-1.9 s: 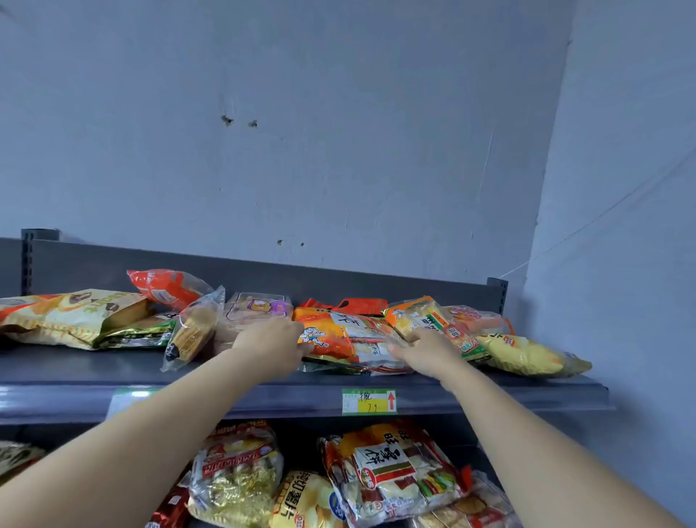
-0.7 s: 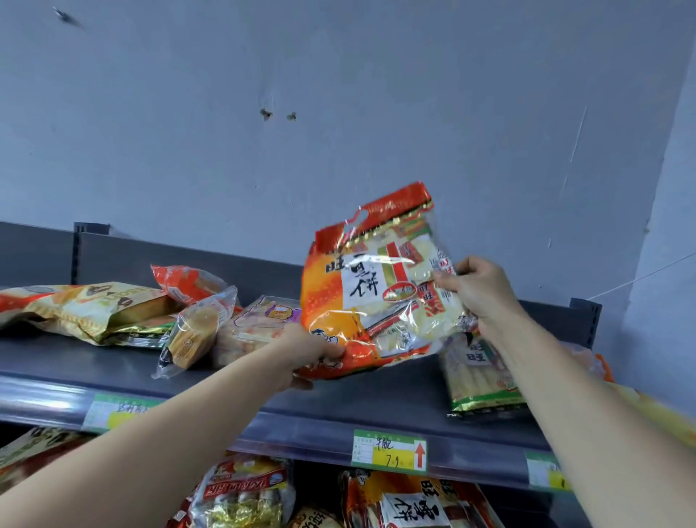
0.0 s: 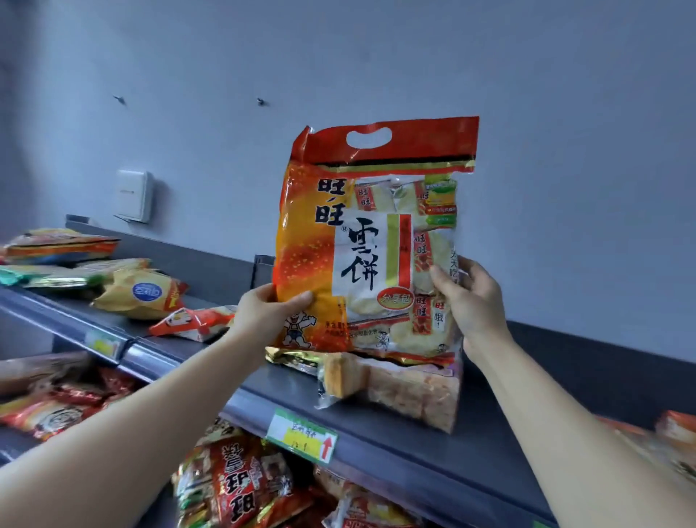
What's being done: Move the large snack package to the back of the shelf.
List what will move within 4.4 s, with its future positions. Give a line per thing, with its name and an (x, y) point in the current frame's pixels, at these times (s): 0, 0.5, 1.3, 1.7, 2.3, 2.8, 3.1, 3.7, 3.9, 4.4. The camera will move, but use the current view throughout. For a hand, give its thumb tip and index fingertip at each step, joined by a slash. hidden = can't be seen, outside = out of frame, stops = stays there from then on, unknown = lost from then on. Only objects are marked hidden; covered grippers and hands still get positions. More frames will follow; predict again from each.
orange snow cracker bag: (372, 242) (152, 213) outside outside outside outside outside outside outside outside
red and clear rice cracker bag: (63, 246) (63, 246) (63, 246) (63, 246) (63, 246) (28, 244) (51, 246) (87, 245) (62, 244) (61, 243)
left hand: (316, 293)/(303, 294) (100, 249)/(84, 241) outside outside outside outside outside outside outside outside
right hand: (429, 264)/(439, 256) (217, 231)/(229, 220) (51, 205)/(61, 201) (78, 204)/(78, 208) (44, 226)/(58, 235) (66, 251)/(85, 251) (95, 233)/(104, 224) (125, 228)/(132, 224) (87, 218)/(93, 211) (13, 247)/(42, 249)

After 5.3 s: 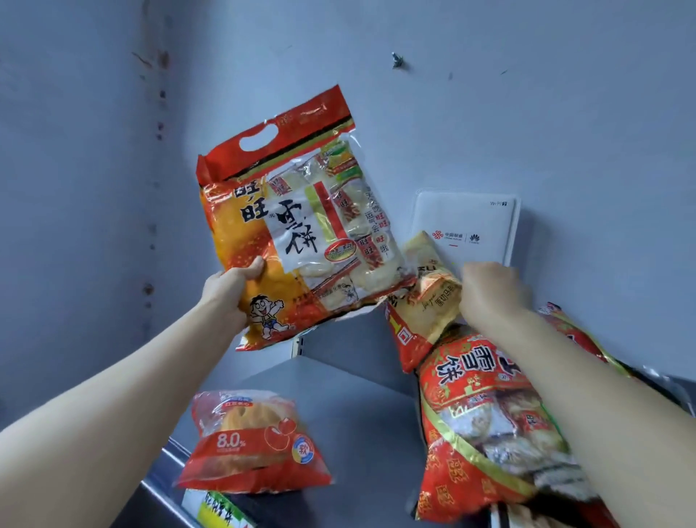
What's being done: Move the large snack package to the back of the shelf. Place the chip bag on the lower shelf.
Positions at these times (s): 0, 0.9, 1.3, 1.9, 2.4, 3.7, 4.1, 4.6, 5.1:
orange snow cracker bag: (302, 223) (361, 318) (358, 325) (382, 403) stops
yellow Copico chip bag: (426, 303) (438, 273) (420, 282) (409, 266) (509, 307) hidden outside outside outside
left hand: (269, 260)/(255, 271) (326, 346)/(303, 288) (328, 362)/(313, 299) (397, 263)/(380, 278) (476, 315)/(421, 290) unknown
right hand: (484, 288)/(474, 282) (497, 277)/(511, 281) (466, 299)/(482, 301) (444, 324)/(454, 330) (568, 251)/(565, 238) unknown

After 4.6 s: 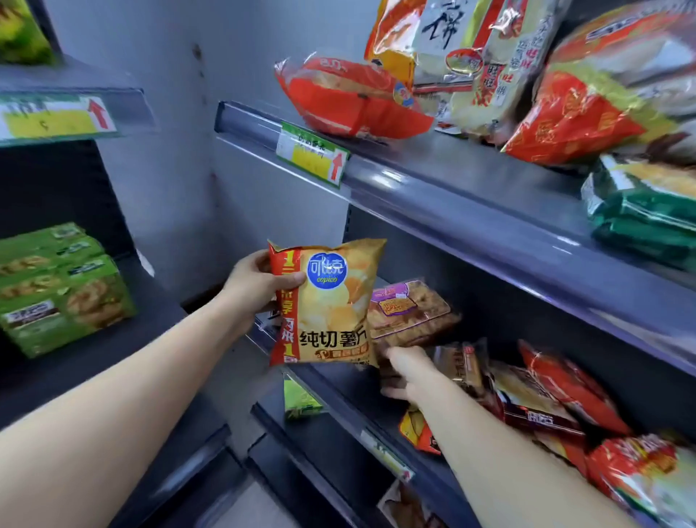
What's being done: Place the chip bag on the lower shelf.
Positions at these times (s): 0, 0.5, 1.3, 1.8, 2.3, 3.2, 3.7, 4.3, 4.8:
yellow Copico chip bag: (324, 302) (352, 272) (359, 271) (367, 276) (377, 282) (385, 278) stops
clear pastry pack with purple label: (408, 314) (404, 308) (439, 327) (448, 336) (457, 345) (375, 406) (418, 493) outside outside
left hand: (307, 278)/(293, 260) (337, 243)/(325, 234) (342, 254)/(333, 240) unknown
right hand: (377, 348)/(377, 354) (398, 332)/(393, 331) (482, 316)/(487, 318) unknown

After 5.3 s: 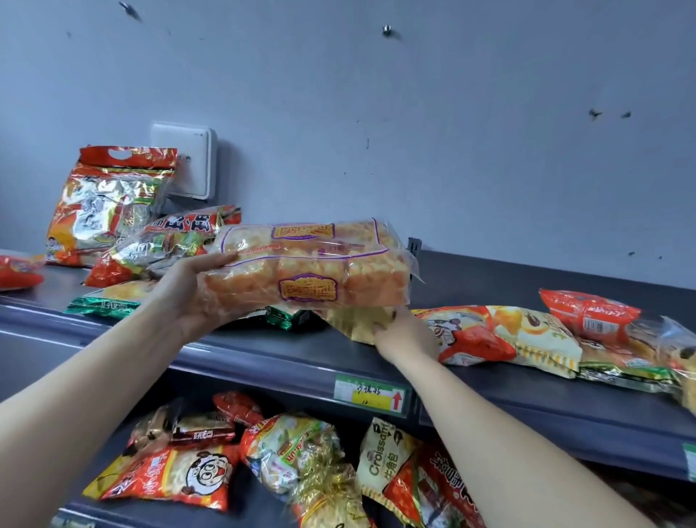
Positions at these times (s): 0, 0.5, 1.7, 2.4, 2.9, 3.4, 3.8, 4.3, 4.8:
clear pastry pack with purple label: (307, 267) (335, 309) (377, 316) stops
yellow Copico chip bag: (359, 322) (451, 277) (367, 281) (14, 493) outside (33, 421) (32, 410) (48, 401) (41, 399)
left hand: (240, 258)/(245, 258) (291, 282)/(297, 285) (330, 217)/(331, 222) outside outside outside outside (0, 431)/outside outside
right hand: (372, 320)/(389, 320) (487, 298)/(483, 288) (422, 227)/(416, 216) (68, 395)/(108, 381) (23, 440)/(39, 431) (85, 388)/(95, 384) (83, 381)/(96, 376) (96, 374)/(123, 373) (94, 383)/(115, 375)

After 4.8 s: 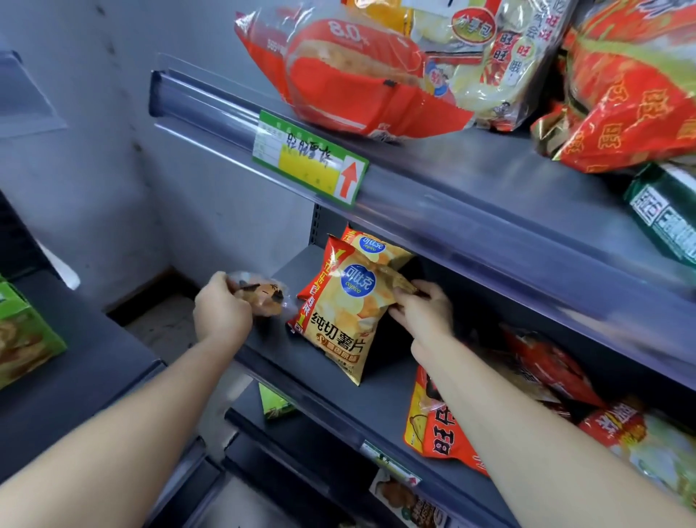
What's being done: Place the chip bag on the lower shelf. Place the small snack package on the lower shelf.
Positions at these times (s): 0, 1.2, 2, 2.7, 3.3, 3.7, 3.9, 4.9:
yellow Copico chip bag: (348, 305) (344, 321) stops
small clear toast packet: (261, 296) (644, 499) outside hidden hidden outside outside outside
left hand: (232, 297)/(237, 292) (598, 420)/(588, 426) outside unknown
right hand: (394, 292)/(408, 280) outside unknown

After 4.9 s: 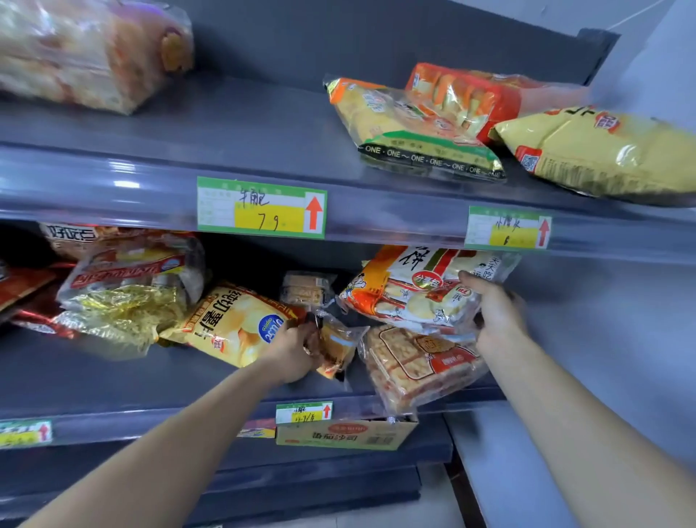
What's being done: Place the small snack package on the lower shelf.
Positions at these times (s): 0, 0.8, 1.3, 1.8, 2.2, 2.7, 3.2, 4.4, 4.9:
orange snow cracker bag: (426, 285) (264, 331) outside hidden hidden hidden hidden hidden hidden
left hand: (322, 360)/(315, 328) (147, 336)/(155, 344) outside unknown
right hand: (455, 272)/(465, 280) (306, 327)/(318, 331) outside unknown

